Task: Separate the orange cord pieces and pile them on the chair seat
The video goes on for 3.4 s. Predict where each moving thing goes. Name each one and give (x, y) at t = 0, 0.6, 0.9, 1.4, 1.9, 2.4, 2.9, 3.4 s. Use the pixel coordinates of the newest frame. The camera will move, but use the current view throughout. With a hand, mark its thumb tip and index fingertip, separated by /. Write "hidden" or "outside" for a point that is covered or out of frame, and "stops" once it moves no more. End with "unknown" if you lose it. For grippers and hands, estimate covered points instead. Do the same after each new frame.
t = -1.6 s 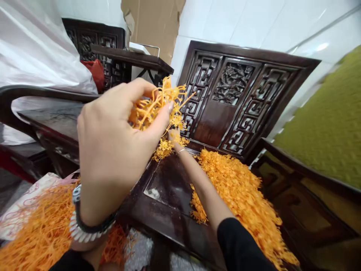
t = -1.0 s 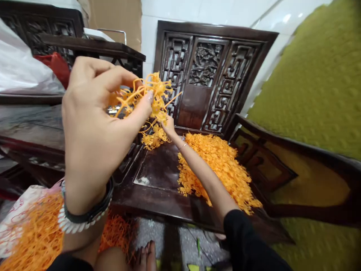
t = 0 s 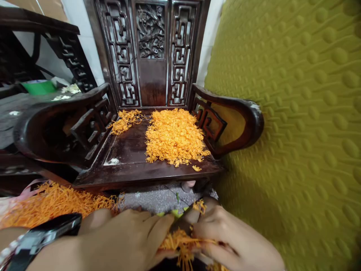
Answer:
tangled bunch of orange cords: (182, 244) (197, 251) (198, 206) (216, 172) (217, 184) (204, 174) (212, 187) (190, 175)
left hand: (164, 243)/(170, 228) (167, 233)/(157, 243) (192, 191)/(178, 204) (204, 193)/(204, 172) (194, 202)/(198, 210) (198, 168)/(193, 186) (208, 175)/(194, 199) (183, 143)/(181, 161)
right hand: (192, 243)/(214, 252) (207, 255)/(234, 270) (212, 198)/(212, 217) (205, 184)/(198, 173) (225, 184)/(218, 199) (207, 185)/(212, 177) (224, 181)/(266, 174) (208, 171)/(210, 169)

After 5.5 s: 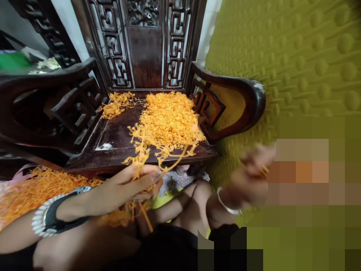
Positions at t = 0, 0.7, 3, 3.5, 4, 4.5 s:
tangled bunch of orange cords: (142, 169) (145, 163) (144, 186) (143, 168) (151, 182) (149, 193)
left hand: (158, 172)/(152, 197) (162, 145)/(176, 156) (121, 202)/(117, 223) (131, 171)/(146, 167) (142, 170)/(132, 188) (141, 176)/(126, 193)
right hand: (250, 132)/(226, 132) (158, 153)/(150, 132) unknown

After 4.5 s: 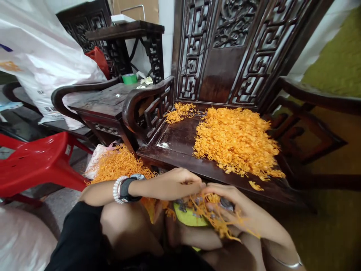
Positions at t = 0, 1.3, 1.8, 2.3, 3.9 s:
tangled bunch of orange cords: (209, 209) (215, 227) (221, 227) (208, 221) (248, 206)
left hand: (206, 189)/(189, 197) (221, 234)/(185, 224) (222, 237)/(190, 242) (213, 217)/(181, 234) (243, 178)/(236, 194)

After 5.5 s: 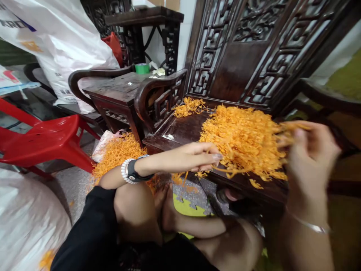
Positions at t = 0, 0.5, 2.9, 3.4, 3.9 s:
tangled bunch of orange cords: (217, 167) (206, 153) (237, 215) hidden hidden
left hand: (226, 159)/(215, 166) (215, 154)/(223, 145) (196, 192)/(175, 199) unknown
right hand: (281, 131)/(274, 120) (227, 148)/(224, 139) (278, 201)/(266, 221) unknown

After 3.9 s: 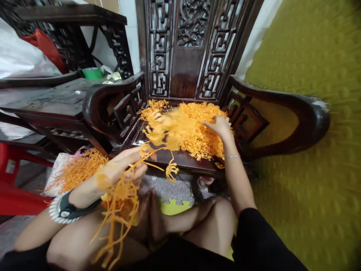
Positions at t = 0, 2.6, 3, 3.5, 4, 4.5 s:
tangled bunch of orange cords: hidden (162, 197) (144, 158) (146, 148) (156, 146) (167, 143)
right hand: (204, 120)/(210, 119) (275, 118)/(249, 127) (200, 115)/(199, 116) (200, 110)/(203, 107) (194, 115)/(195, 120) (171, 140)/(175, 126)

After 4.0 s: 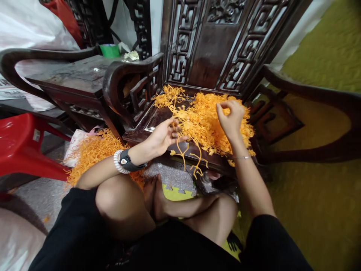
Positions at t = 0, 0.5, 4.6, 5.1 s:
tangled bunch of orange cords: (175, 134) (187, 132) hidden hidden
right hand: (218, 106)/(217, 112) (195, 129)/(200, 115) (250, 159)/(252, 158) (220, 140)/(227, 123)

